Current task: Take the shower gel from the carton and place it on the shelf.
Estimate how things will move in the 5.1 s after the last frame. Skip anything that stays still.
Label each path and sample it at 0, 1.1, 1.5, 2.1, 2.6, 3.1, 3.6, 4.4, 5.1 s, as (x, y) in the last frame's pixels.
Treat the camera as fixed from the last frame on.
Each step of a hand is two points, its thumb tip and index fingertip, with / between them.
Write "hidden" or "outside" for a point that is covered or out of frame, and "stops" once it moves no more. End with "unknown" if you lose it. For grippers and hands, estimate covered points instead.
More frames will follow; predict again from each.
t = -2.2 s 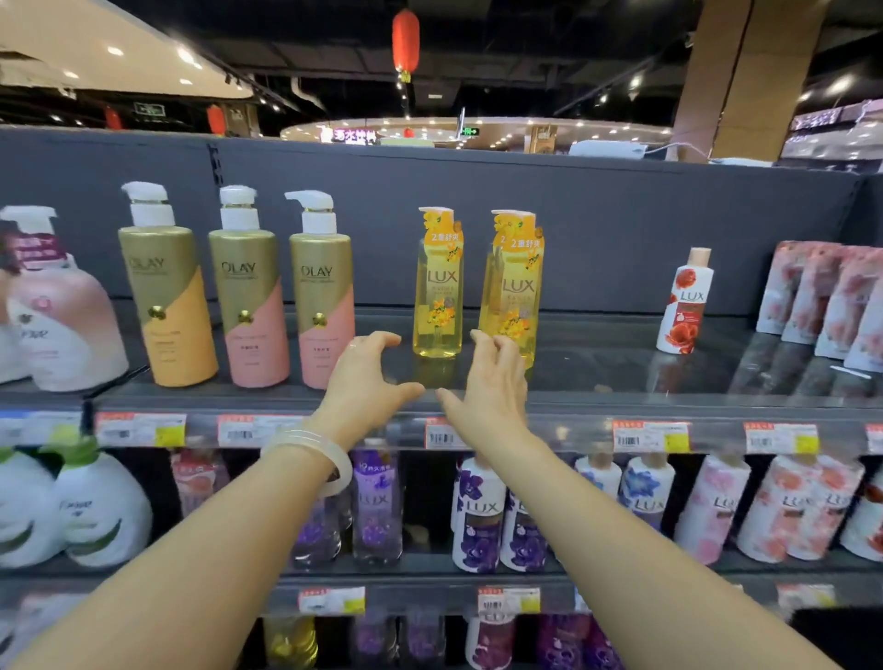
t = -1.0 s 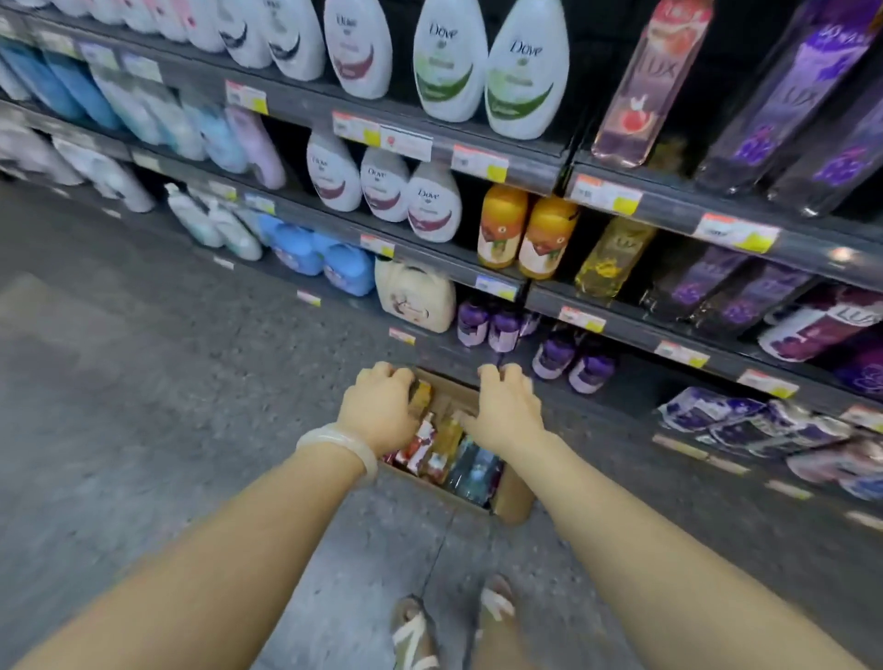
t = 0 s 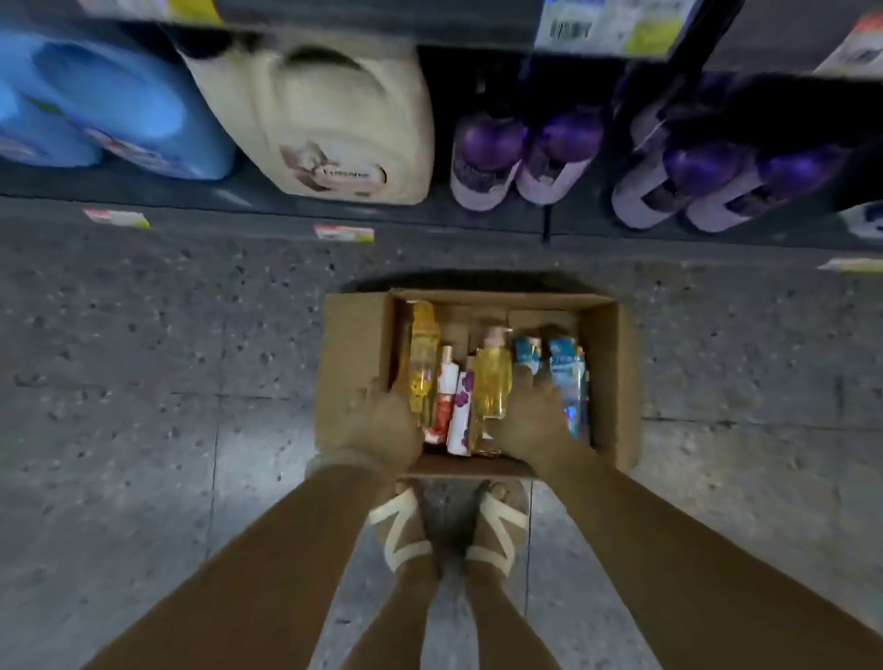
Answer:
yellow LUX pump bottle: (424, 362) (429, 370) (559, 228) hidden hidden hidden hidden hidden hidden
yellow LUX pump bottle: (493, 380) (519, 379) (736, 248) hidden hidden hidden hidden hidden hidden
left hand: (412, 416)/(410, 401) (457, 394)/(408, 364) (643, 306)/(523, 219) unknown
right hand: (481, 419)/(518, 366) (481, 403)/(527, 387) (639, 313)/(758, 272) unknown

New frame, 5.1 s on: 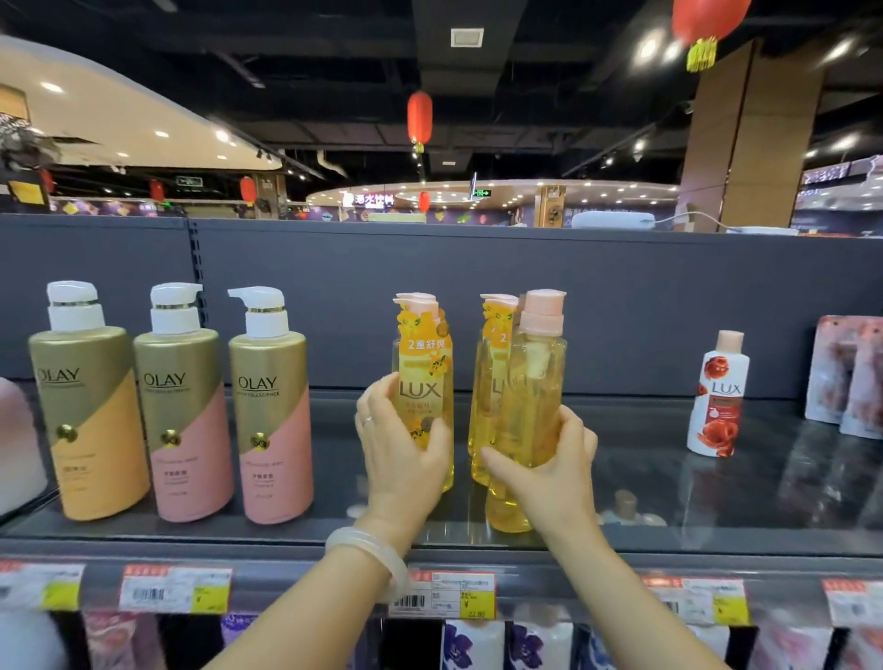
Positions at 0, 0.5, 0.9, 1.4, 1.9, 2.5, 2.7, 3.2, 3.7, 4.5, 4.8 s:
yellow LUX pump bottle: (527, 412) (511, 429) (511, 427) (519, 421) (516, 421) (515, 421) (515, 420) (514, 420) (514, 420) (511, 421) (472, 421)
left hand: (440, 417)/(403, 372) (468, 496)/(468, 432) (519, 531)/(498, 460) (527, 513)/(492, 465) (453, 436)/(398, 402) (450, 438)/(408, 407) (450, 438)/(407, 407) (449, 439)/(408, 407) (449, 439)/(406, 408) (450, 438)/(408, 406) (448, 436)/(412, 404)
right hand: (478, 448)/(533, 399) (508, 478)/(495, 427) (482, 507)/(507, 451) (501, 507)/(518, 459) (498, 498)/(520, 455) (499, 496)/(519, 454) (499, 495)/(519, 454) (499, 494)/(520, 454) (493, 490)/(522, 447) (486, 486)/(513, 446) (450, 486)/(477, 446)

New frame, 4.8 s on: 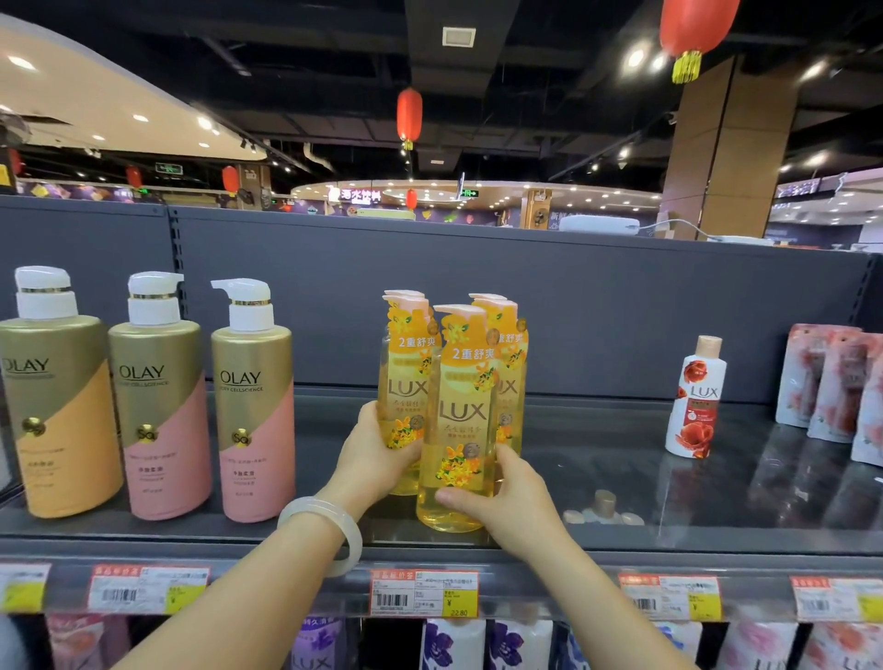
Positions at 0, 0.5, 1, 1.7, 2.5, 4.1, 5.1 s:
left hand: (434, 434)/(398, 402) (424, 451)/(397, 407) (436, 458)/(404, 422) (406, 476)/(362, 422) outside outside outside
right hand: (435, 485)/(463, 444) (434, 486)/(461, 441) (436, 488)/(461, 443) (441, 495)/(499, 443) outside outside outside

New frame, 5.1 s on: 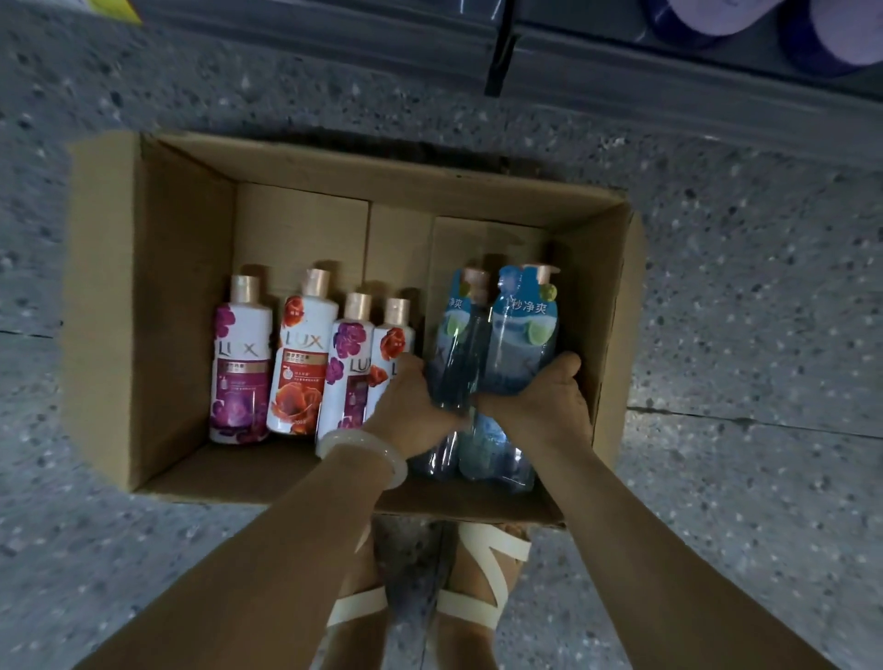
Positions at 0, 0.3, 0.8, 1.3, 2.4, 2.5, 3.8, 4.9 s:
blue LUX pump bottle: (450, 373) (452, 383) (391, 270) hidden hidden hidden hidden hidden
blue LUX pump bottle: (512, 376) (526, 372) (721, 390) hidden hidden hidden hidden hidden
left hand: (466, 417)/(440, 372) (494, 419)/(474, 373) (539, 433)/(340, 285) unknown
right hand: (468, 394)/(538, 356) (484, 396)/(539, 341) (547, 472)/(762, 353) unknown

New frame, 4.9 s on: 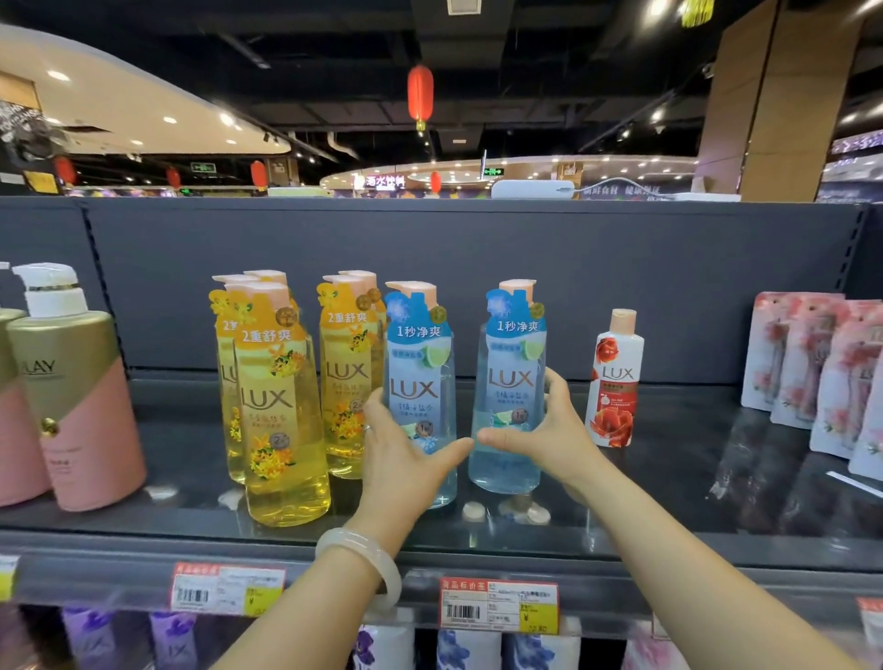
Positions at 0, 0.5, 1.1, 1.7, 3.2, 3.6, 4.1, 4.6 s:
blue LUX pump bottle: (509, 388) (513, 393) (526, 407) (526, 407) hidden hidden hidden hidden
left hand: (472, 441)/(393, 378) (454, 468)/(402, 416) (462, 481)/(409, 422) (461, 482)/(407, 424) unknown
right hand: (475, 435)/(522, 364) (489, 446)/(510, 402) (499, 468)/(522, 422) (494, 468)/(531, 417) unknown

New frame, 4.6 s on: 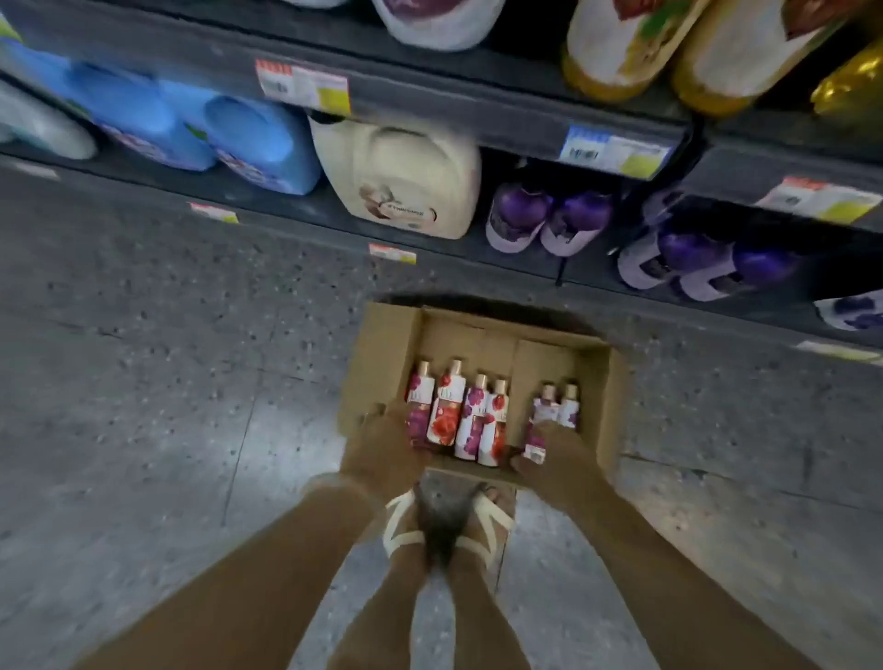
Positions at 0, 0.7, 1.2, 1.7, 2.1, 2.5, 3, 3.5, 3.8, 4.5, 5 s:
white LUX bottle with red flowers: (447, 405) (450, 404) (455, 408) (509, 334) (814, 205) hidden hidden hidden hidden hidden hidden
white LUX bottle with red flowers: (494, 424) (494, 426) (501, 423) (596, 378) outside hidden hidden hidden hidden hidden hidden
left hand: (428, 440)/(413, 412) (468, 419)/(434, 395) (468, 414)/(452, 403) (546, 364)/(535, 347) outside unknown
right hand: (514, 450)/(518, 440) (475, 431)/(512, 422) (475, 420)/(494, 419) (566, 376)/(597, 364) outside unknown

